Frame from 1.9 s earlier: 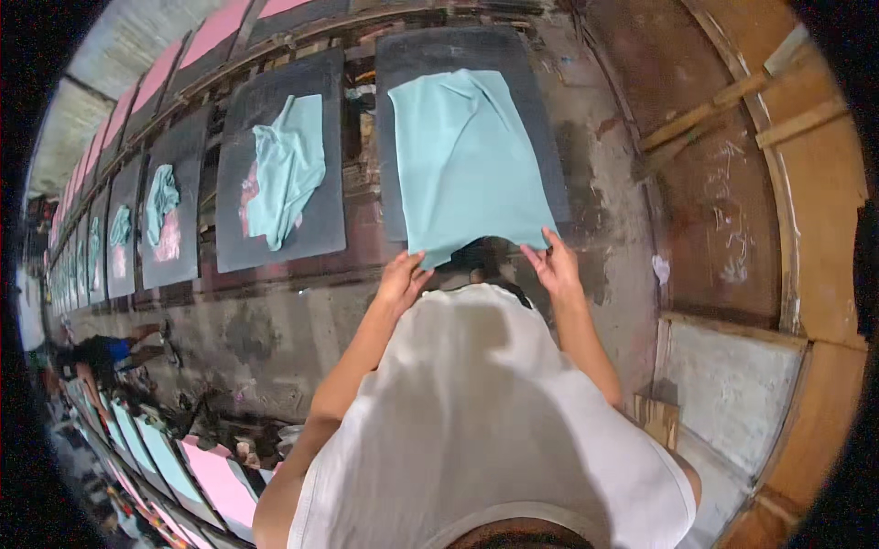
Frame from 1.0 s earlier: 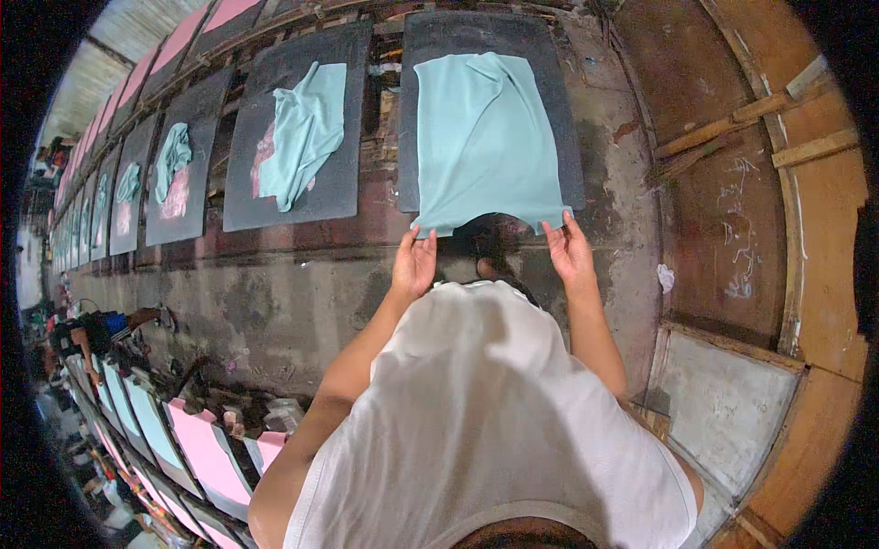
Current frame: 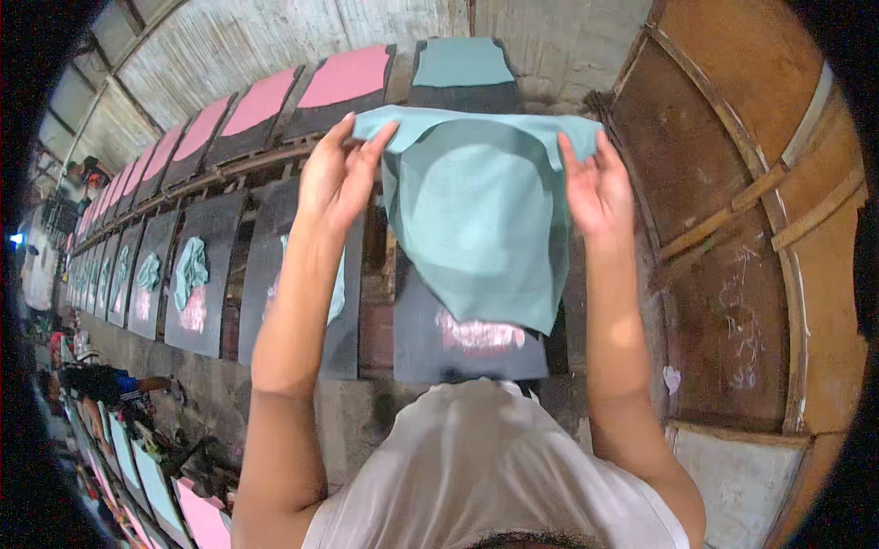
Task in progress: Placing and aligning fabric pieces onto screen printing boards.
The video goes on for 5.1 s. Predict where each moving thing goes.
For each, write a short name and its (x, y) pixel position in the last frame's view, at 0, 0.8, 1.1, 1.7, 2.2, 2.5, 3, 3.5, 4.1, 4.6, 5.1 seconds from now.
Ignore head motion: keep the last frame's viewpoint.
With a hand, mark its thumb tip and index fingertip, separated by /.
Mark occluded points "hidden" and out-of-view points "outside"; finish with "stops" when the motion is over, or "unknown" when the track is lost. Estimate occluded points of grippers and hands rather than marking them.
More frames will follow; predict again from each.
light teal shirt fabric panel: (475, 213) (474, 147) (471, 192) (475, 224) (477, 232) (476, 236) (476, 259) (477, 285) (478, 296) (479, 303) (480, 306)
left hand: (346, 120)/(368, 122) (392, 183)/(396, 182) (412, 256)/(415, 252) (417, 299)/(423, 291) (409, 311)/(414, 306) (409, 316)/(415, 310) (408, 343)/(413, 338) (406, 371)/(410, 369) (405, 383)/(409, 380) stops
right hand: (600, 137)/(589, 130) (569, 175)/(558, 168) (558, 249)/(549, 240) (550, 294)/(539, 284) (556, 306)/(544, 299) (551, 306)/(540, 300) (557, 336)/(547, 327) (561, 370)/(551, 363) (558, 384)/(549, 377) stops

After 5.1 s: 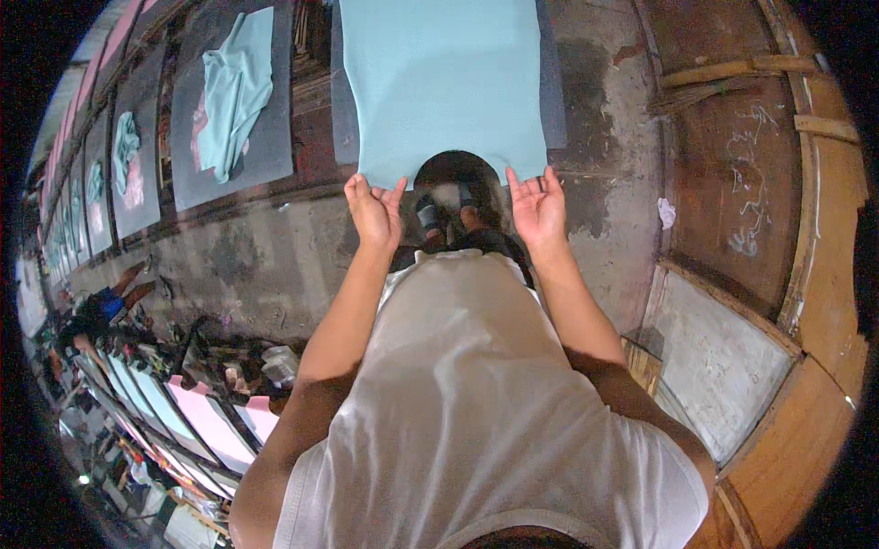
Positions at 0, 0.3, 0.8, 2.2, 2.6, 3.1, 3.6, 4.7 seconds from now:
left hand: (358, 177)/(366, 174) (358, 176)/(366, 174) (363, 175)/(370, 173) (375, 187)/(381, 184) (369, 249)/(364, 224) (379, 234)/(377, 222) (502, 182)/(493, 182) (409, 237)/(410, 226)
right hand: (552, 168)/(539, 160) (548, 168)/(534, 160) (549, 169)/(536, 160) (542, 173)/(528, 168) (537, 173)/(532, 163) (532, 162)/(529, 152) (538, 164)/(534, 163) (531, 189)/(527, 190)

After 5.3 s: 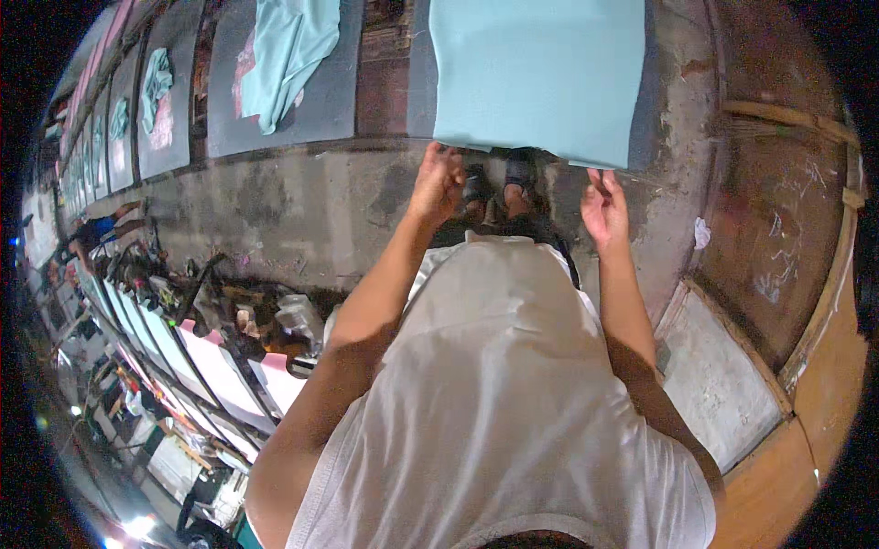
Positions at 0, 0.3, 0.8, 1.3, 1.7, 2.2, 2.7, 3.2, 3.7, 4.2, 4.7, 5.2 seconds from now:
light teal shirt fabric panel: (536, 62) (538, 64) (537, 69) (536, 69) (534, 47) (534, 47) (534, 47) (537, 37) stops
left hand: (454, 159)/(448, 140) (456, 148)/(457, 142) (441, 155)/(450, 153) (439, 156)/(451, 153) (428, 159)/(433, 155) (398, 66)/(398, 73) (440, 47)/(415, 53) (443, 51)/(431, 51) (446, 52)/(431, 49) (440, 48)/(425, 55) (427, 61)/(409, 71) (415, 60)/(394, 74)
right hand: (606, 183)/(604, 165) (604, 174)/(607, 173) (617, 184)/(613, 196) (618, 187)/(611, 192) (594, 198)/(582, 196) (647, 184)/(640, 182) (649, 88)/(654, 95) (636, 67)/(647, 80) (633, 63)/(646, 64) (635, 69)/(642, 72) (641, 91)/(647, 100) (658, 93)/(672, 108)

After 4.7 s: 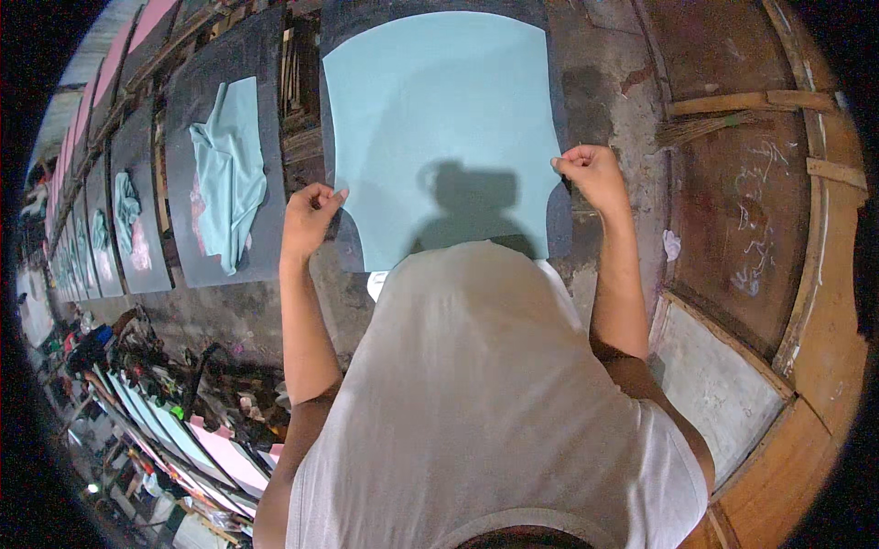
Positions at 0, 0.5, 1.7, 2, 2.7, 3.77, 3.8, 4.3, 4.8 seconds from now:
left hand: (344, 194)/(332, 206) (333, 196)/(319, 212) (431, 195)/(391, 145) (424, 164)/(390, 114) (268, 216)/(256, 207) (239, 241)/(245, 239) (242, 242)/(248, 240) (253, 247)/(257, 243) (265, 255)/(268, 253)
right hand: (556, 163)/(564, 168) (574, 158)/(591, 170) (497, 147)/(521, 97) (458, 124)/(468, 79) (471, 96)/(493, 71) (548, 27)/(560, 25) stops

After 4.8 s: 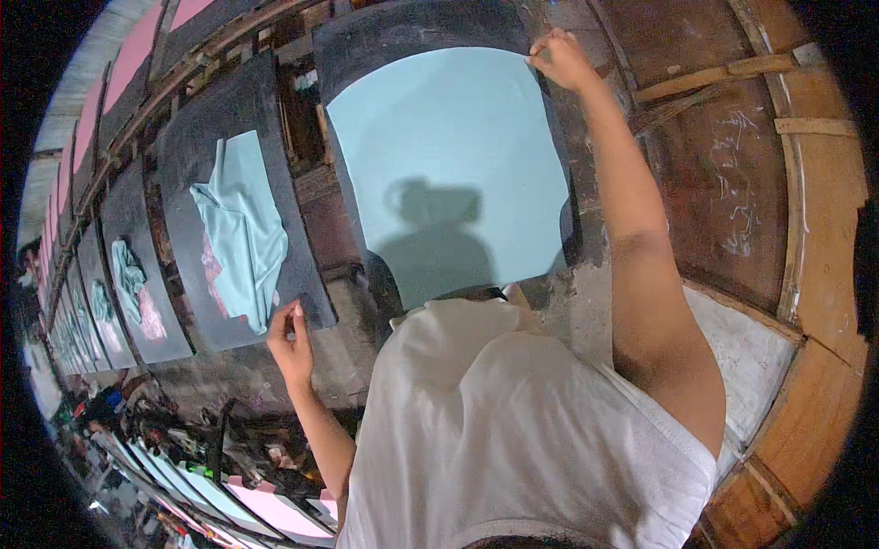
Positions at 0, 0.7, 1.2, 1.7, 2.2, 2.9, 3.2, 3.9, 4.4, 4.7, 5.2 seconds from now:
light teal shirt fabric panel: (242, 226) (242, 226) (242, 226) (242, 226) (233, 238) (231, 266) (245, 273) (250, 262) (256, 251) (256, 253) (247, 275)
left hand: (297, 308)/(298, 305) (333, 315)/(331, 311) (244, 304)/(240, 310) (239, 272)/(229, 262) (195, 273)/(199, 278) (210, 332)/(209, 334) (229, 341)/(229, 343) (241, 348)/(243, 345) (238, 345)/(240, 340) (238, 344)/(242, 338) (232, 355)/(236, 343)
right hand: (532, 56)/(539, 51) (532, 56)/(534, 52) (525, 46)/(530, 40) (268, 321)/(264, 295) (279, 313)/(273, 298) (321, 314)/(314, 307) (335, 336)/(338, 333) (308, 327)/(310, 320) (338, 311)/(341, 299) (338, 314)/(335, 309) (337, 332)/(333, 329)

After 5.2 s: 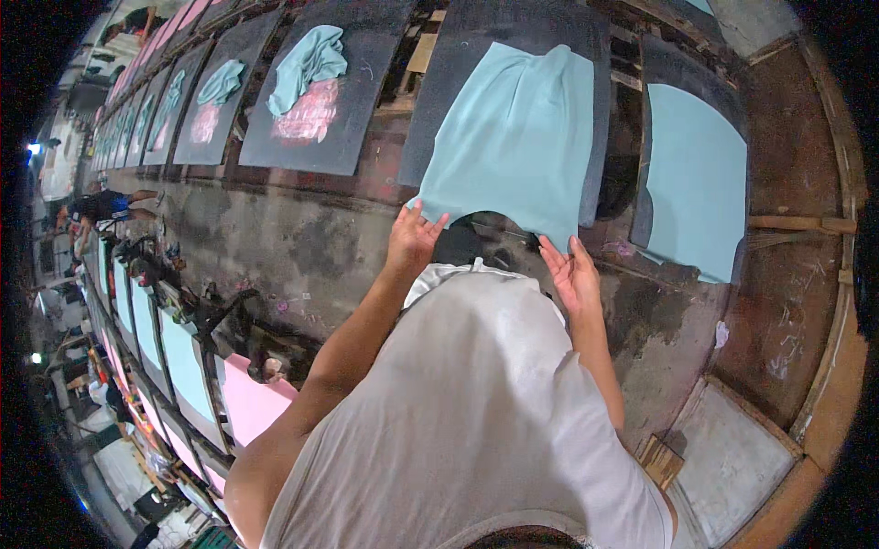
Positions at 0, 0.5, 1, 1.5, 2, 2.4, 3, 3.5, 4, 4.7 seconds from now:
light teal shirt fabric panel: (515, 140) (553, 29) outside outside (528, 32) (523, 48) (523, 74) (520, 84) (517, 98) (515, 115)
left hand: (418, 203)/(426, 196) outside outside outside (445, 72)/(456, 66) (438, 94)/(449, 89) (428, 139)/(439, 132) (426, 152)/(432, 147) (422, 167)/(429, 164) (419, 185)/(427, 183)
right hand: (574, 240)/(567, 237) (722, 85)/(702, 67) outside (604, 18)/(603, 20) (592, 94)/(584, 91) (590, 119)/(584, 115) (579, 169)/(571, 162) (578, 184)/(569, 176) (580, 206)/(572, 197) (578, 223)/(571, 214)

